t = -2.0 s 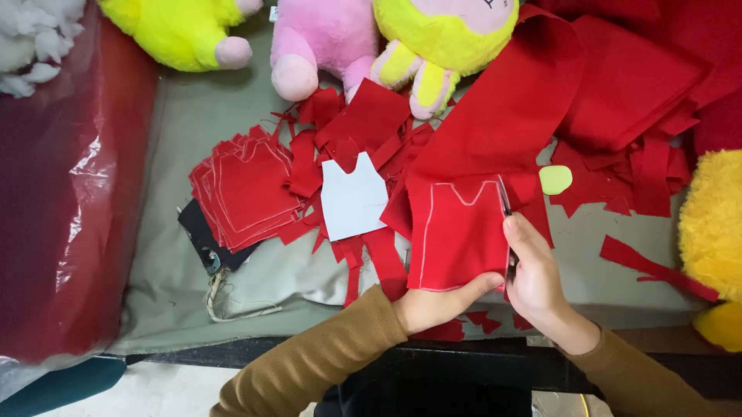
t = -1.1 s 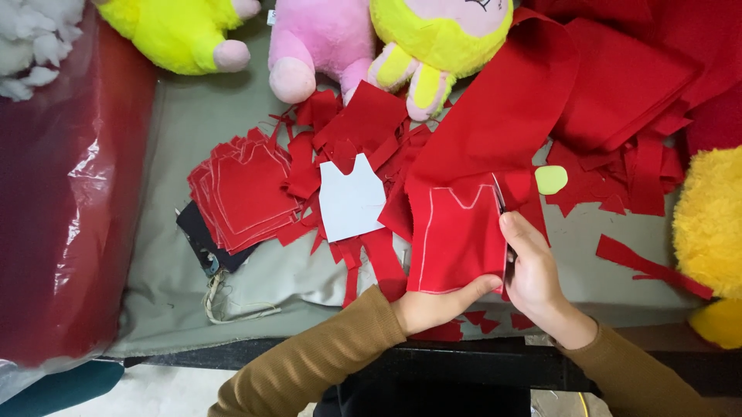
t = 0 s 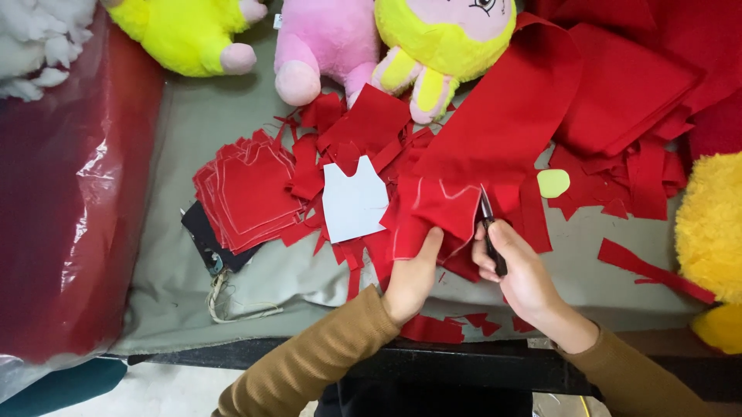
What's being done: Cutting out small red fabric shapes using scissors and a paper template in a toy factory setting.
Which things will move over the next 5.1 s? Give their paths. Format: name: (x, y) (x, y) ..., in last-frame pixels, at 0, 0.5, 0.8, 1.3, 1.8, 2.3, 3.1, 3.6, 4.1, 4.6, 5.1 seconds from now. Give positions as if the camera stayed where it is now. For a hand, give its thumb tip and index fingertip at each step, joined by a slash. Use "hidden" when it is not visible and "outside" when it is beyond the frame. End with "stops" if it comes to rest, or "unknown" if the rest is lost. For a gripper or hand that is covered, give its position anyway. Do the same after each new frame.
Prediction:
black-handled thread snips: (490, 229) (484, 256) (482, 248) (474, 232) (471, 225) (473, 224) (473, 226) (473, 226) (474, 227) (479, 238) (496, 239)
red fabric piece with chalk vest outline: (438, 218) (421, 219) (422, 218) (420, 219) (420, 220) (422, 219) (421, 223) (421, 223) (420, 224) (417, 216) (404, 208)
left hand: (440, 222)/(438, 218) (452, 236)/(436, 237) (449, 222)/(441, 227) (451, 220)/(457, 220) (456, 222)/(460, 221) (459, 221)/(461, 219) (450, 227)/(458, 224) (451, 226)/(459, 223) (452, 228)/(459, 223) (444, 223)/(451, 218) (418, 201)/(402, 188)
right hand: (493, 227)/(477, 238) (496, 242)/(459, 271) (491, 242)/(471, 261) (485, 231)/(470, 257) (483, 229)/(471, 254) (485, 229)/(479, 254) (486, 229)/(479, 254) (485, 230)/(479, 255) (486, 231)/(483, 255) (483, 233)/(477, 263) (507, 240)/(502, 273)

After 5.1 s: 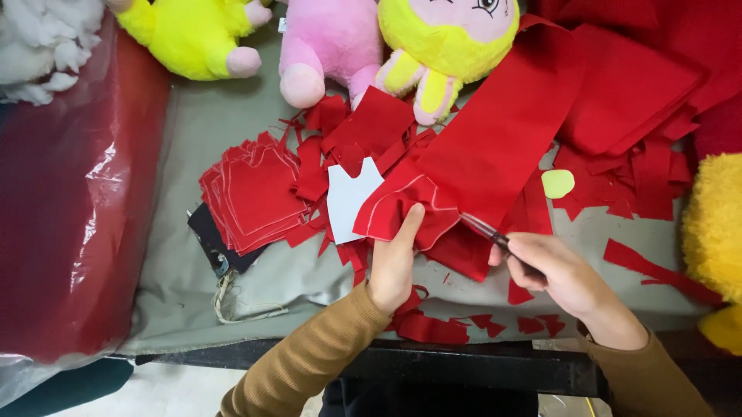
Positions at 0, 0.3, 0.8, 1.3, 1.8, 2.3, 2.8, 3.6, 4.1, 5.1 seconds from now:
black-handled thread snips: (500, 240) (492, 237) (494, 235) (483, 235) (473, 224) (461, 210) (488, 213) (485, 215) (488, 222) (496, 222)
red fabric piece with chalk vest outline: (408, 210) (407, 213) (407, 212) (403, 210) (398, 209) (399, 202) (409, 208) (429, 238) (439, 248) (448, 244)
left hand: (422, 202)/(405, 189) (419, 207)/(403, 196) (437, 210)/(423, 189) (430, 207)/(415, 191) (436, 206)/(411, 188) (421, 193)/(418, 194) (344, 150)/(396, 165) (440, 234)/(433, 206) (468, 234)/(444, 210) (452, 228)/(437, 222)
right hand: (511, 240)/(506, 274) (503, 233)/(498, 268) (503, 236)/(508, 273) (490, 228)/(481, 261) (480, 217)/(470, 245) (472, 204)/(466, 240) (497, 207)/(487, 237) (500, 208)/(501, 240) (496, 216)/(498, 246) (507, 219)/(523, 247)

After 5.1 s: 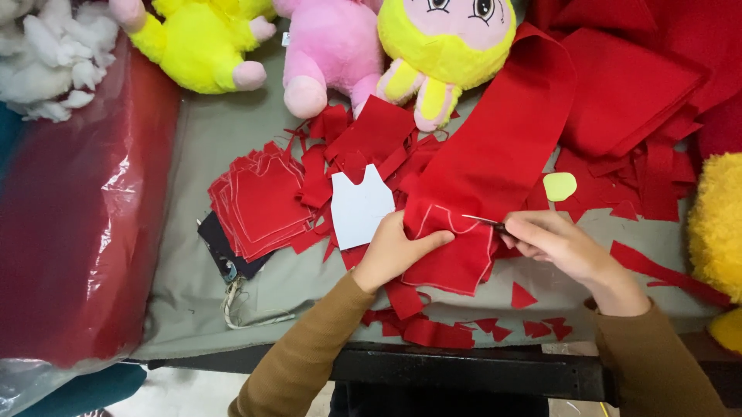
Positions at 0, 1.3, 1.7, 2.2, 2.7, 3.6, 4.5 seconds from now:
black-handled thread snips: (497, 226) (475, 234) (474, 233) (472, 232) (471, 233) (461, 231) (453, 227)
red fabric piece with chalk vest outline: (449, 249) (436, 258) stops
left hand: (452, 233)/(438, 227) (461, 237)/(443, 215) (461, 236)/(445, 216) (459, 237)/(446, 220) (458, 237)/(444, 222) (457, 246)/(446, 225) (458, 245)/(447, 214)
right hand: (508, 223)/(524, 250) (489, 233)/(484, 262) (487, 234)/(483, 258) (485, 234)/(478, 256) (483, 235)/(478, 257) (476, 234)/(473, 258) (460, 226)/(471, 254)

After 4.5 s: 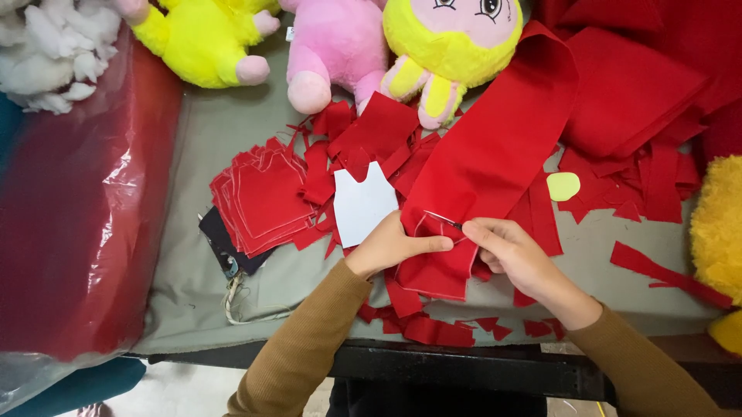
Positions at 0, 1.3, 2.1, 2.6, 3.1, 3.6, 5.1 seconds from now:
black-handled thread snips: (457, 225) (455, 225) (439, 219) (439, 220) (438, 220) (437, 221) (526, 194)
red fabric piece with chalk vest outline: (437, 258) (435, 259) (434, 260) (434, 261) (436, 264) (437, 266) (456, 247)
left hand: (462, 243)/(451, 212) (459, 237)/(450, 232) (444, 230)/(443, 232) (444, 229)/(444, 231) (442, 233)/(445, 232) (446, 234)/(449, 230) (444, 237)/(439, 245)
right hand: (464, 224)/(474, 252) (464, 226)/(472, 248) (447, 219)/(455, 246) (442, 218)/(449, 243) (445, 219)/(455, 243) (439, 222)/(447, 244) (487, 209)/(500, 214)

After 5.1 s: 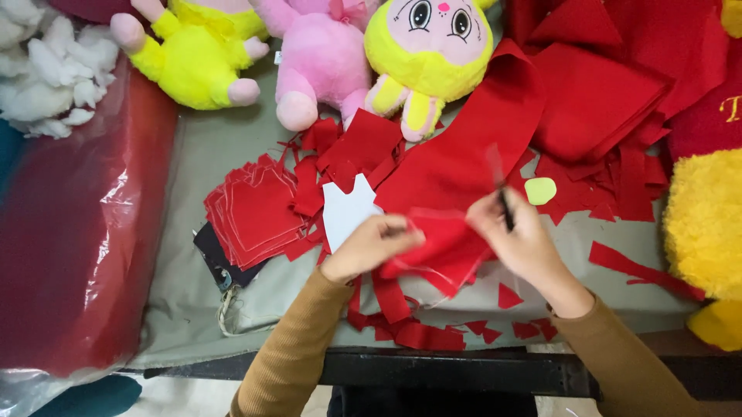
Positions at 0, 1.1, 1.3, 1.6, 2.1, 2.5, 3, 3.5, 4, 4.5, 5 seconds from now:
black-handled thread snips: (502, 195) (439, 246) (440, 249) (443, 245) (444, 241) stops
red fabric piece with chalk vest outline: (438, 248) (392, 189) (394, 192) (403, 198) (407, 200) (406, 200) (407, 200) (407, 199) (406, 199) (405, 199) (412, 204)
left hand: (426, 238)/(423, 247) (403, 202)/(403, 195) (410, 206)/(409, 200) (426, 214)/(423, 209) (427, 220)/(423, 207) (428, 220)/(423, 205) (428, 220)/(424, 205) (428, 221)/(424, 208) (429, 220)/(424, 208) (429, 219)/(428, 211) (433, 226)/(430, 220)
right hand: (466, 210)/(479, 215) (435, 259)/(429, 267) (433, 261)/(432, 275) (438, 253)/(435, 267) (438, 251)/(434, 264) (436, 251)/(434, 265) (441, 253)/(436, 264) (440, 251)/(436, 264) (441, 252)/(436, 264) stops

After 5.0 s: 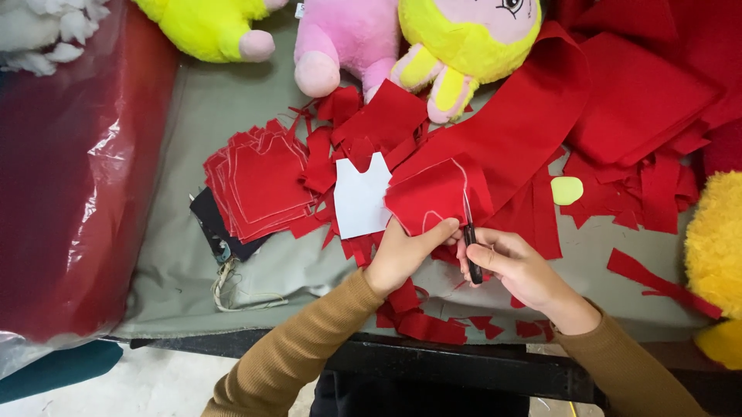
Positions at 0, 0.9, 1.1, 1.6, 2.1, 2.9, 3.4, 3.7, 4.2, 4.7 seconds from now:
black-handled thread snips: (471, 239) (473, 236) (472, 236) (473, 236) (474, 231) (475, 229) (480, 223) stops
left hand: (458, 221)/(454, 214) (463, 224)/(451, 219) (462, 218)/(448, 212) (462, 221)/(450, 220) (473, 229)/(455, 211) (472, 229)/(456, 213) (480, 233)/(462, 213) (481, 236)/(464, 214) (483, 237)/(464, 214) (475, 239)/(461, 209)
right hand: (467, 248)/(459, 261) (469, 247)/(459, 259) (468, 246)/(460, 258) (469, 245)/(460, 257) (471, 241)/(463, 254) (472, 238)/(460, 246) (476, 233)/(460, 232) (475, 230)/(458, 229) (477, 231)/(461, 230) (480, 232)/(470, 243)

